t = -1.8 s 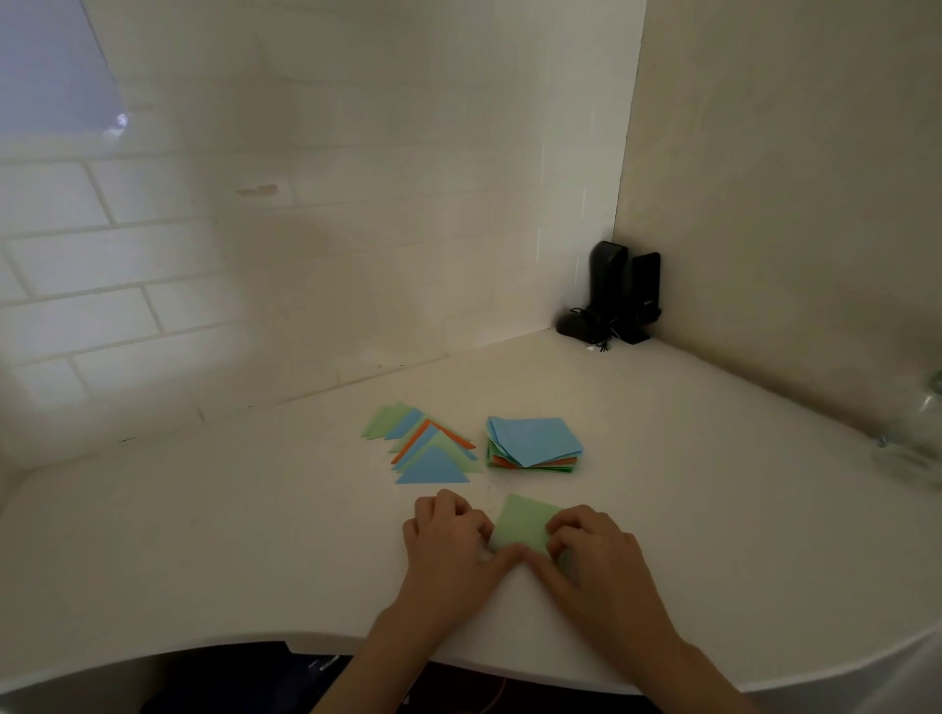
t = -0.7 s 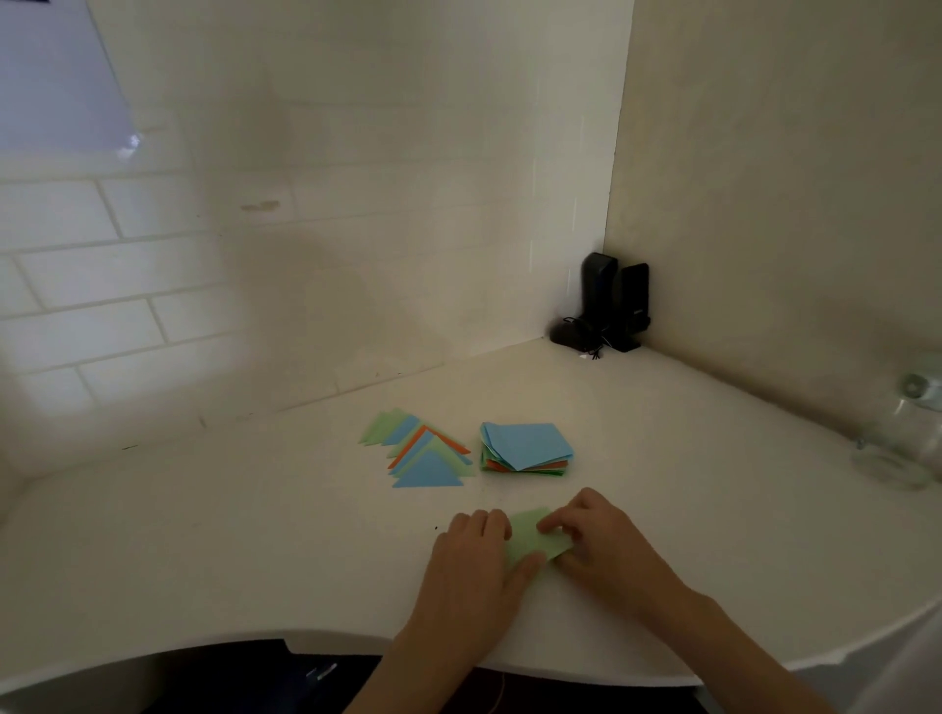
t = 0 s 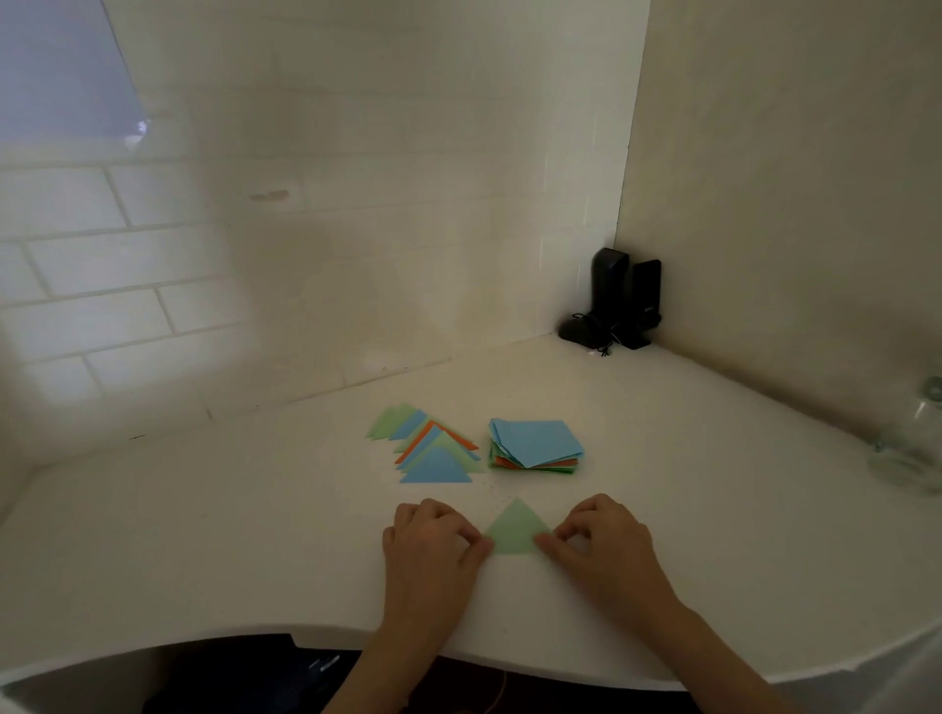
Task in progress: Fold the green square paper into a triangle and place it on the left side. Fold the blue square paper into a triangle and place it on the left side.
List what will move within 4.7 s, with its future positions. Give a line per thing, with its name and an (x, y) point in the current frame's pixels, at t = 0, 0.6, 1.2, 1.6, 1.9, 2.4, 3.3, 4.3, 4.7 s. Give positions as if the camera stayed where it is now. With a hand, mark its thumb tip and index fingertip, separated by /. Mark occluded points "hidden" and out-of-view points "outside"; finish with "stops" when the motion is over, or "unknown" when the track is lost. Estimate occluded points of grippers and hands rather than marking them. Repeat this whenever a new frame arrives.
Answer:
light green paper: (517, 531) (514, 536) (520, 533) (511, 528) (443, 494) (441, 487) stops
blue paper: (536, 442) (536, 442) (536, 442) (536, 442) (536, 442) (531, 437) (554, 524) (550, 528) (545, 525)
left hand: (491, 534)/(476, 541) (503, 521)/(477, 527) (523, 517)/(501, 488) (493, 512)/(497, 488) (426, 486)/(426, 465) (424, 490)/(426, 469) (536, 559)/(522, 551) (501, 546)/(518, 532) (526, 558)/(536, 522)
right hand: (533, 530)/(551, 541) (535, 531)/(560, 534) (541, 535)/(561, 537) (534, 526)/(552, 525) (533, 477)/(540, 448) (521, 470)/(522, 474) (544, 562)/(547, 558) (543, 560)/(547, 546) (552, 539)/(550, 540)

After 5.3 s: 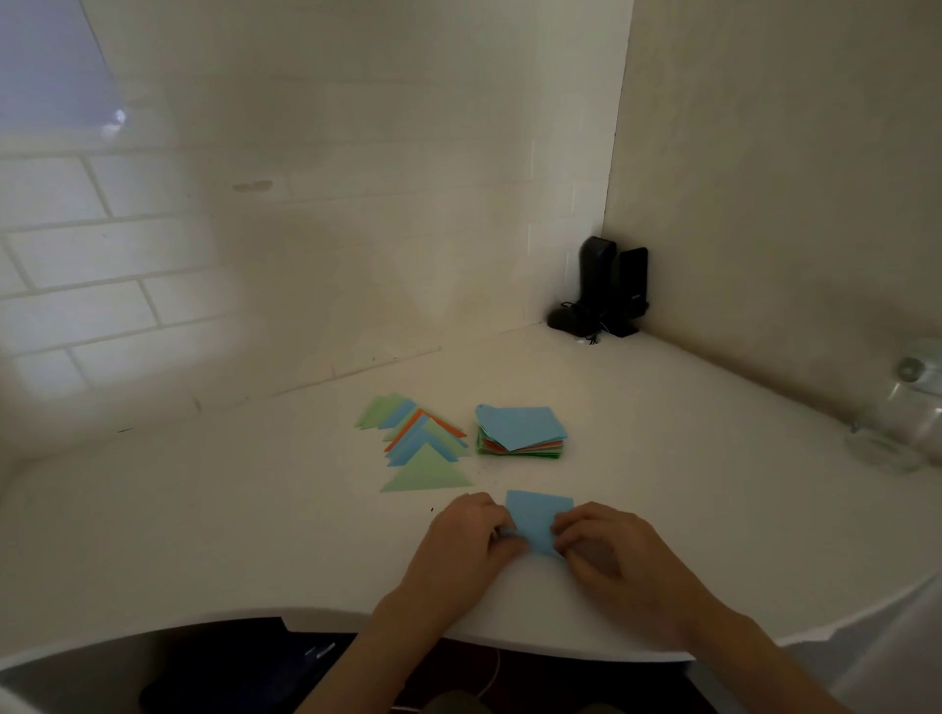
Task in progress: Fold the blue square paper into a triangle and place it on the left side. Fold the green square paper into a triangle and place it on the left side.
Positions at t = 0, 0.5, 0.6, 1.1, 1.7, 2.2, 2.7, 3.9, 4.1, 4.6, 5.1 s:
blue paper: (536, 520) (535, 511) (535, 511) (540, 518) (537, 525) (515, 522) (512, 522) (467, 501) (430, 487) (420, 476) (424, 478)
left hand: (526, 535)/(510, 530) (540, 527)/(501, 535) (533, 526)/(501, 532) (508, 524)/(524, 525) (529, 562)/(529, 554) (499, 526)/(483, 527) (496, 515)/(472, 516) (452, 491)/(462, 465) (416, 484)/(425, 458) (416, 490)/(415, 462) (458, 478)/(454, 459)
right hand: (567, 557)/(557, 558) (537, 537)/(559, 547) (536, 540)/(559, 533) (549, 552)/(543, 493) (551, 544)/(545, 534) (533, 518)/(542, 524) (530, 520)/(551, 512) (542, 494)/(554, 499) (543, 460)/(550, 462) (502, 445)/(503, 434) (518, 457)/(521, 457)

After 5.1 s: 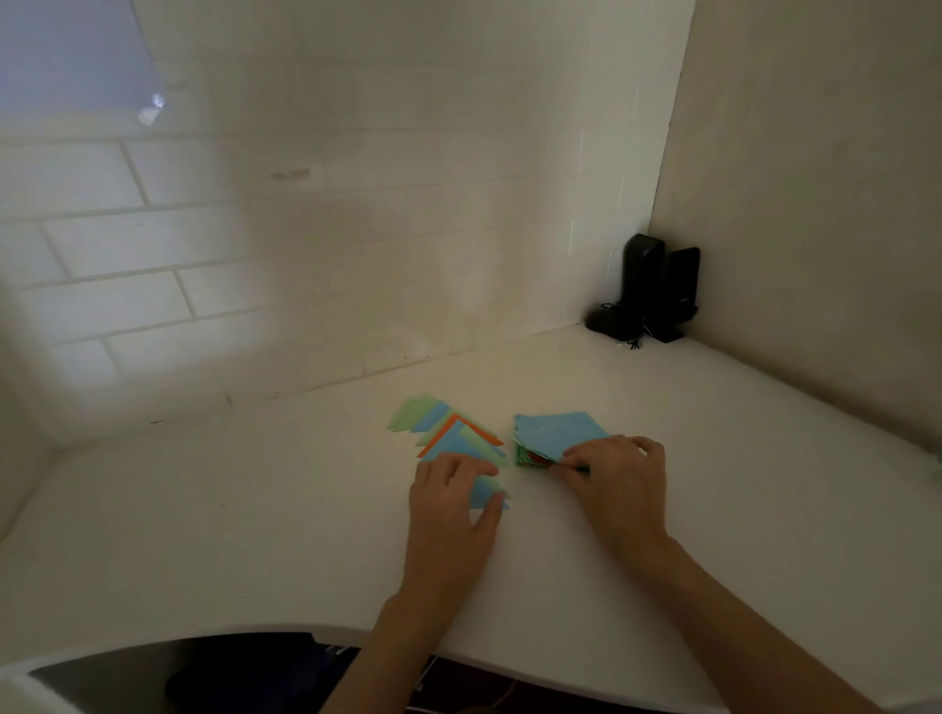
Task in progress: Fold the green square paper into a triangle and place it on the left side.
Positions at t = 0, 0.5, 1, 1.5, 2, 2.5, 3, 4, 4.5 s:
blue paper: (559, 434) (589, 521) (613, 515) (615, 549) (604, 549) (595, 558) (577, 559) (580, 550) (581, 547)
light green paper: hidden (570, 556) (582, 531) (594, 513) stops
left hand: (499, 493)/(494, 472) (562, 555)/(563, 533) (590, 563)/(564, 483) (594, 611)/(594, 568) (592, 574)/(578, 573) (563, 569)/(572, 549) (547, 582)/(575, 555) (578, 572)/(553, 565) (573, 558)/(546, 557)
right hand: (560, 472)/(564, 473) (583, 562)/(596, 560) (604, 557)/(615, 539) (603, 593)/(605, 595) (594, 581)/(605, 590) (608, 592)/(604, 552) (598, 572)/(597, 580) (604, 574)/(608, 582) (597, 577)/(603, 548)

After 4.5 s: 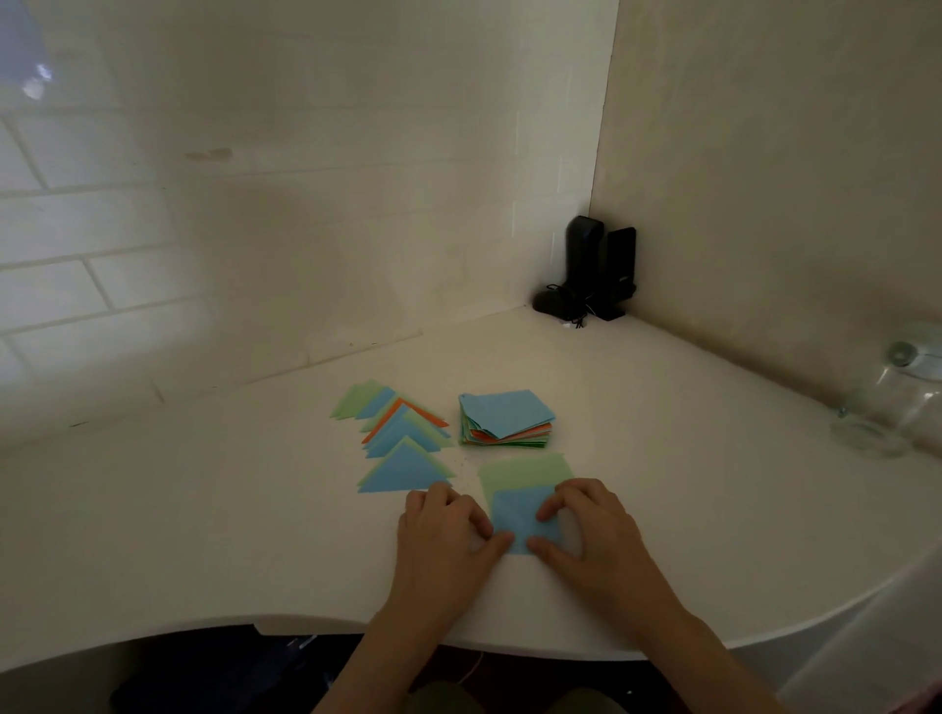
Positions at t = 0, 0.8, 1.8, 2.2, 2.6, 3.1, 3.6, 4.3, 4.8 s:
blue paper: (523, 518) (523, 517) (480, 516) (480, 524) (483, 525) (457, 514) (398, 480) (390, 488) (390, 488)
light green paper: (524, 476) (524, 476) (524, 476) (524, 476) (524, 476) (524, 476) (509, 474) (525, 503) (520, 501)
left hand: (512, 529)/(487, 530) (548, 553)/(511, 542) (485, 525)/(460, 530) (463, 524)/(447, 525) (466, 564)/(469, 528) (451, 501)/(446, 483) (397, 489)/(387, 454) (513, 519)/(499, 522) (511, 518)/(490, 501)
right hand: (532, 543)/(541, 516) (543, 537)/(532, 506) (487, 520)/(514, 528) (503, 522)/(522, 513) (507, 525)/(520, 516) (516, 520)/(526, 502) (504, 498)/(510, 501) (523, 530)/(527, 532) (520, 522)/(532, 500)

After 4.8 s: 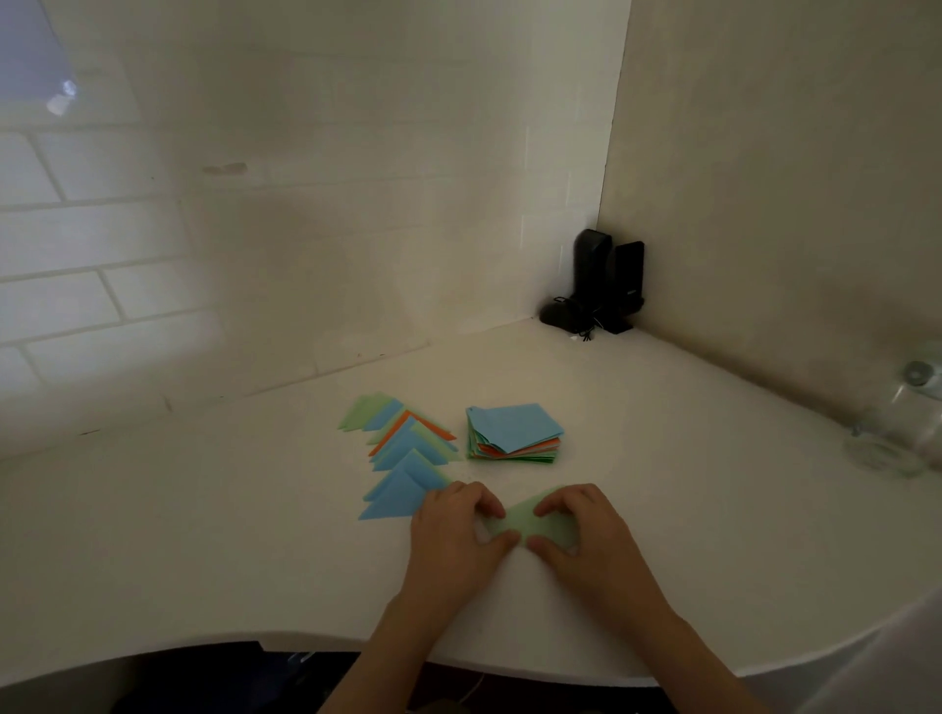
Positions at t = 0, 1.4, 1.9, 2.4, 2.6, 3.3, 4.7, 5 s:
light green paper: (530, 520) (525, 522) (520, 516) (526, 518) (526, 521) (514, 525) (496, 537) (497, 537)
left hand: (519, 535)/(498, 517) (508, 545)/(515, 551) (524, 524)/(506, 497) (507, 528)/(500, 507) (489, 526)/(516, 523) (511, 553)/(502, 557) (494, 525)/(482, 512) (491, 527)/(492, 502)
right hand: (529, 540)/(540, 517) (550, 558)/(544, 551) (532, 527)/(541, 539) (535, 531)/(540, 492) (551, 533)/(533, 490) (517, 542)/(518, 534) (515, 536)/(522, 525) (518, 530)/(519, 517)

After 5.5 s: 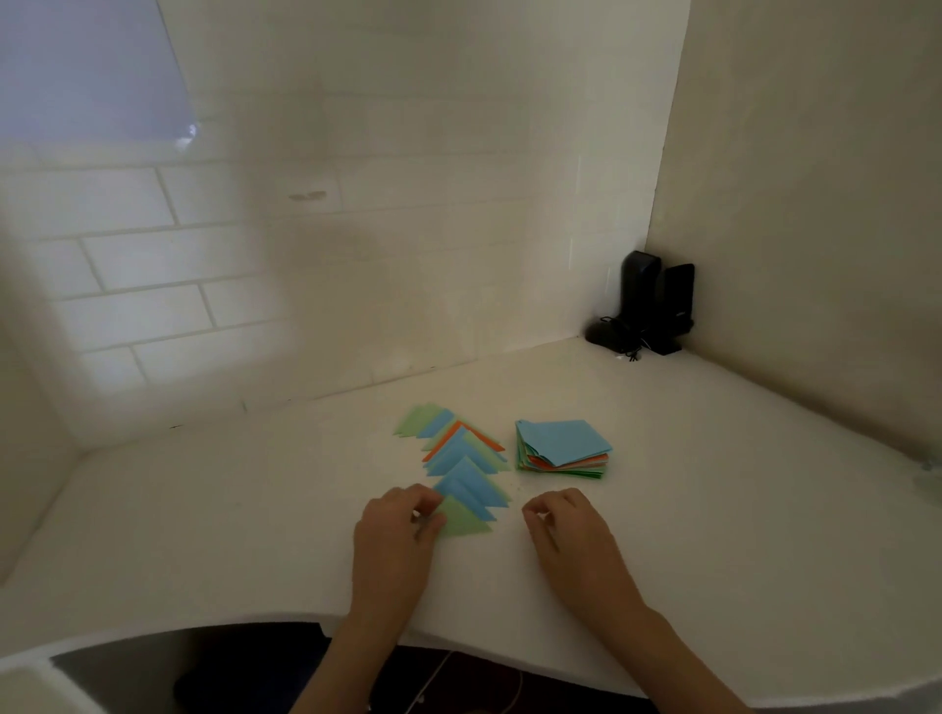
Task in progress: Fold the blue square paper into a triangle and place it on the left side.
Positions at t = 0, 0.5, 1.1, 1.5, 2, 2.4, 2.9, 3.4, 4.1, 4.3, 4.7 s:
blue paper: (462, 498) (466, 489) (449, 492) (438, 494) (438, 494) (438, 494) stops
light green paper: (456, 520) (457, 512) (420, 506) (414, 507) (426, 511) stops
blue paper: (564, 442) (564, 442) (564, 442) (564, 442) (564, 442) (564, 442) (557, 437) (567, 433) (612, 476) (612, 527) (612, 523)
pile of colored paper triangles: (458, 440) (448, 441) (424, 447) (421, 446) (423, 446) (410, 454) (417, 448) stops
left hand: (440, 519)/(443, 506) (475, 513)/(434, 448) (428, 508)/(405, 458) (399, 514)/(384, 455) (417, 501)/(389, 435) (417, 520)/(393, 449) (507, 484)/(495, 445) (541, 525)/(545, 503) (563, 536)/(566, 489) (587, 570)/(591, 539) (594, 549)/(579, 554)
right hand: (529, 508)/(523, 507) (475, 431)/(479, 409) (435, 459)/(446, 433) (462, 471)/(467, 454) (461, 432)/(472, 405) (421, 428)/(433, 409) (572, 451)/(561, 422) (551, 461)/(546, 457) (610, 501)/(614, 505) (613, 560)/(613, 560) (602, 550)/(610, 561)

